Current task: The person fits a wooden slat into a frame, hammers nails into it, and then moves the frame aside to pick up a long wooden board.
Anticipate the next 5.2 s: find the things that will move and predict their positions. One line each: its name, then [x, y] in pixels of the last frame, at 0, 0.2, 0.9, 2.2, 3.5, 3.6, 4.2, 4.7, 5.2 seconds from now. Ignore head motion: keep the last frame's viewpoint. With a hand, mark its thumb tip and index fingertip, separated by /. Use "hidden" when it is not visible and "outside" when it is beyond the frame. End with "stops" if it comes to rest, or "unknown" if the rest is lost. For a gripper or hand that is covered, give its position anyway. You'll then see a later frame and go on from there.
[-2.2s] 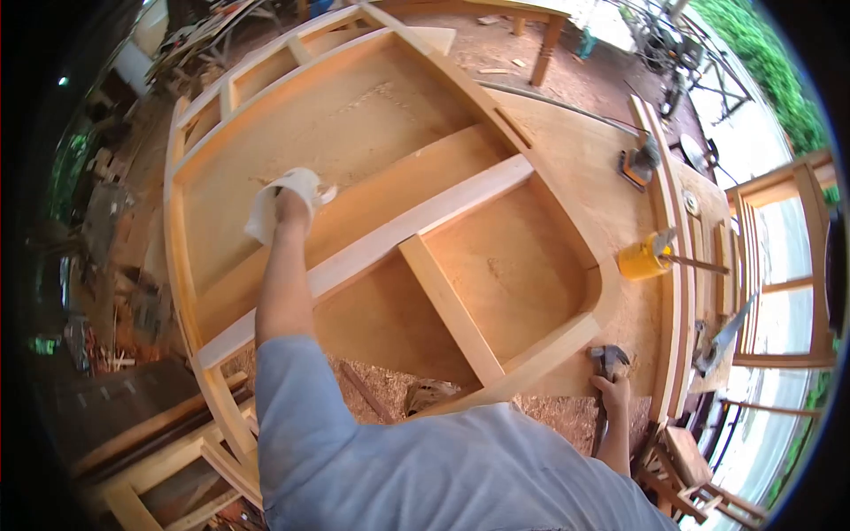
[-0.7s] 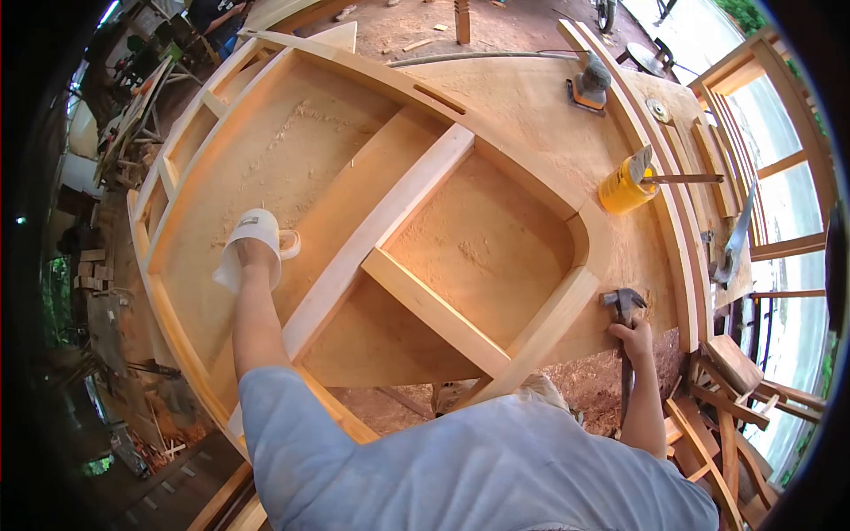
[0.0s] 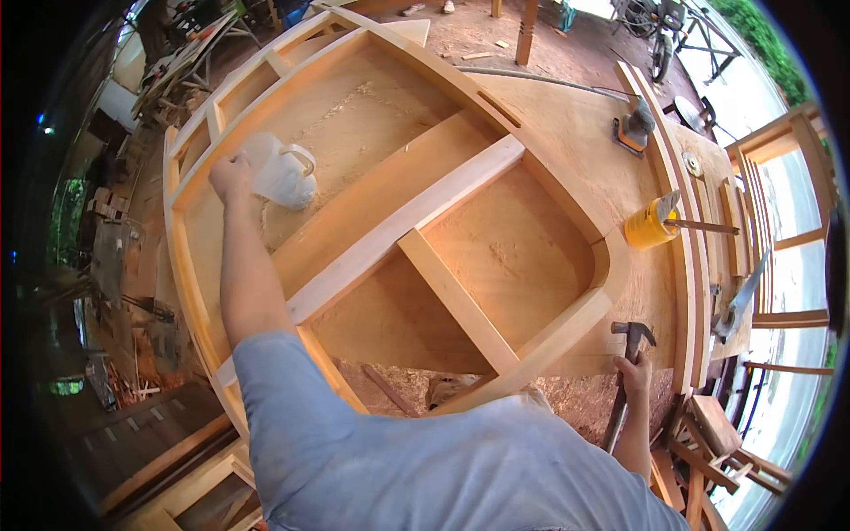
claw hammer: [628, 365] [646, 377] [507, 388] [307, 465] [268, 417] [241, 409] [202, 398] [207, 396] [220, 392]
left hand: [246, 151]/[242, 162] [241, 162]/[241, 175] [469, 408]/[465, 408] [316, 465]/[308, 457] [217, 371]/[217, 367] stops
right hand: [620, 355]/[624, 356] [633, 369]/[635, 368] [491, 407]/[493, 402] [304, 468]/[287, 443] [280, 446]/[284, 438] [257, 446]/[261, 436] [217, 421]/[224, 414] [220, 416]/[227, 408] [230, 407]/[238, 400]

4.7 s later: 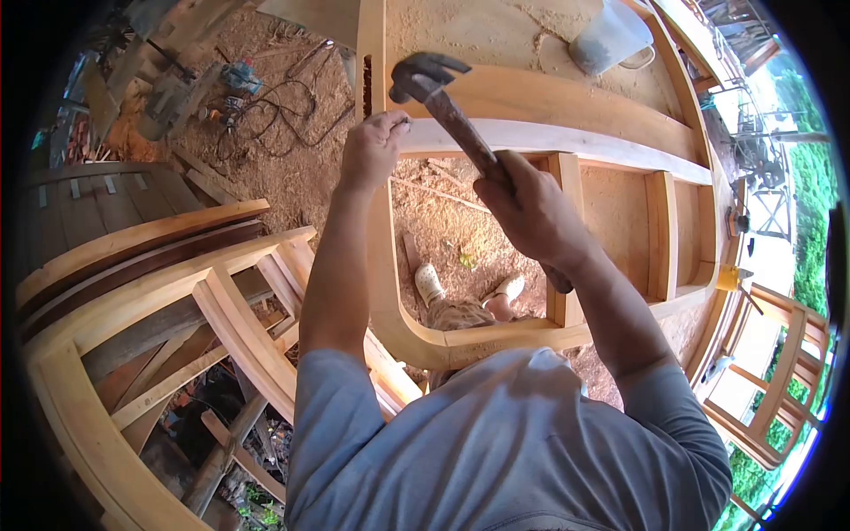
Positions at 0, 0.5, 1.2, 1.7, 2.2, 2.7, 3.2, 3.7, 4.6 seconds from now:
claw hammer: [465, 135] [469, 146] [480, 156] [513, 127] [494, 141] [489, 194] [493, 193] [475, 201] [515, 141]
left hand: [405, 121]/[406, 115] [407, 123]/[407, 115] [395, 123]/[390, 117] [401, 152]/[390, 126] [386, 142]/[391, 126] [389, 149]/[389, 130] [392, 147]/[393, 132] [390, 149]/[392, 131] [380, 123]/[361, 135]
right hand: [482, 181]/[496, 178] [484, 178]/[498, 178] [492, 190]/[503, 191] [515, 171]/[519, 164] [507, 203]/[505, 190] [519, 207]/[514, 183] [525, 203]/[516, 180] [519, 222]/[513, 197] [534, 227]/[547, 217]

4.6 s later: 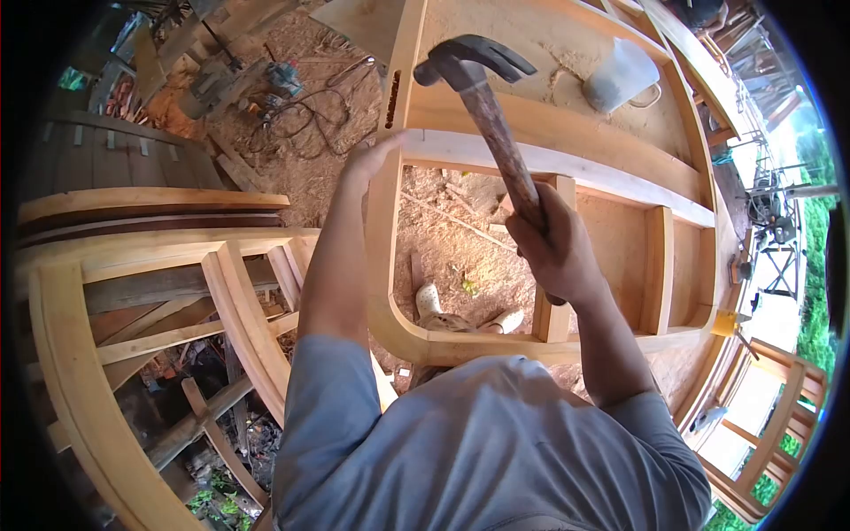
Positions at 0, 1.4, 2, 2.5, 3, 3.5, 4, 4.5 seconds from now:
claw hammer: [501, 143] [422, 179] [396, 155] [475, 168] [595, 275] [712, 366] [703, 379] [699, 374]
left hand: [399, 130]/[382, 142] [411, 135]/[400, 141] [394, 122]/[383, 136] [395, 118]/[384, 135] [375, 124]/[362, 147] [417, 198]/[414, 202] [569, 290]/[531, 292] [555, 326]/[532, 313]
right hand: [512, 219]/[526, 213] [493, 193]/[502, 188] [496, 171]/[508, 175] [479, 188]/[493, 186] [515, 266]/[520, 269] [669, 367]/[669, 363] [670, 369]/[668, 371] [682, 360]/[683, 362]

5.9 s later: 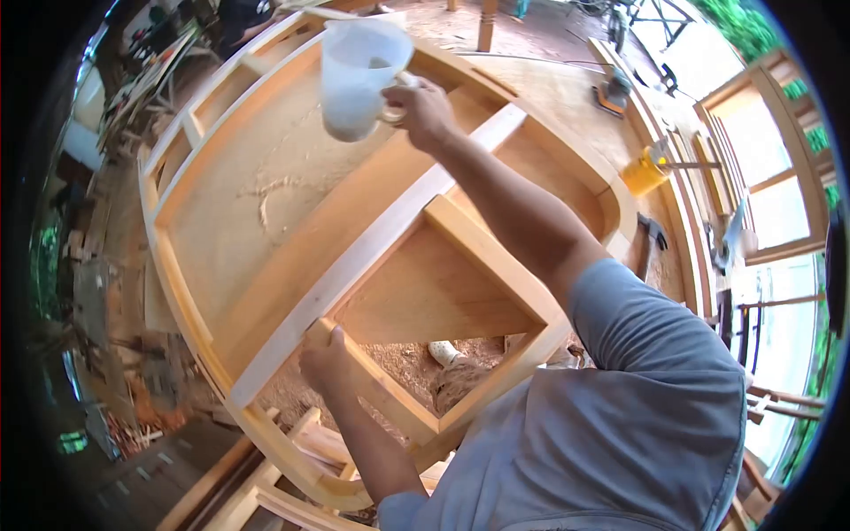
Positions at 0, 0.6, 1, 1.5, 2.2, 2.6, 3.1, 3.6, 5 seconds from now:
claw hammer: [647, 250] [647, 250] [647, 250] [647, 250] [647, 250] [652, 264] [654, 279] [658, 264] [636, 270]
translucent plastic jug of nails: [361, 80] [637, 102] [628, 114] [623, 117] [623, 117] [623, 117] [623, 117] [626, 118] [657, 245]
left hand: [341, 325]/[321, 334] [344, 330]/[308, 330] [342, 325]/[312, 327] [438, 239]/[427, 253] [533, 307]/[517, 318] [455, 300]/[455, 302] [568, 200]/[577, 207] [658, 88]/[650, 81] [714, 265]/[710, 263]
right hand: [387, 90]/[387, 83] [629, 114]/[624, 115] [625, 123]/[624, 121] [586, 254]/[583, 250] [545, 303]/[550, 301] [633, 282]/[646, 265] [646, 319]/[655, 311] [673, 305]/[683, 302] [690, 302]/[696, 288]

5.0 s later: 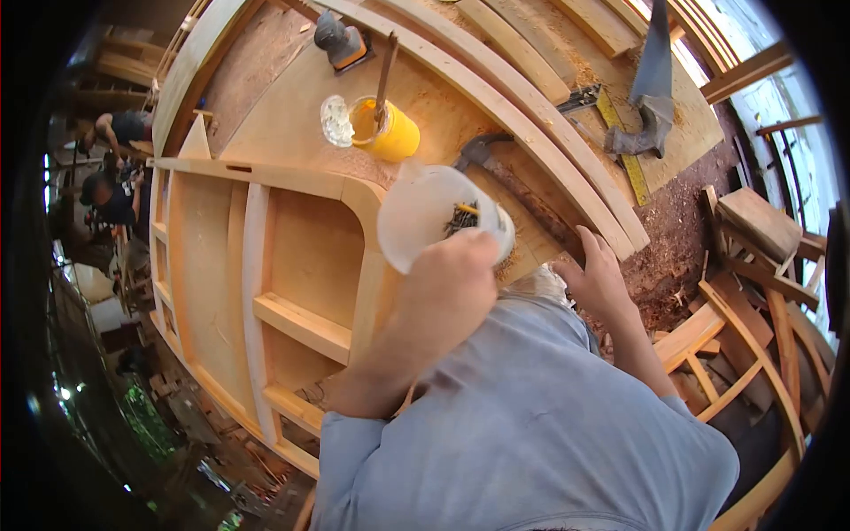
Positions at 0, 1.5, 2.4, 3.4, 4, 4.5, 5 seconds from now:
translucent plastic jug of nails: [442, 222] hidden hidden hidden hidden [461, 211] [461, 211]
long dark metal bar clamp: hidden hidden [550, 514] outside outside outside outside
left hand: [495, 253]/[488, 249] [475, 180]/[464, 164] [655, 372]/[652, 376] outside outside outside outside
right hand: [560, 263]/[583, 224] [585, 449]/[582, 445] [484, 480]/[482, 478] [427, 413]/[437, 409] [477, 411]/[484, 405] [519, 375]/[515, 366] [516, 426]/[502, 412]

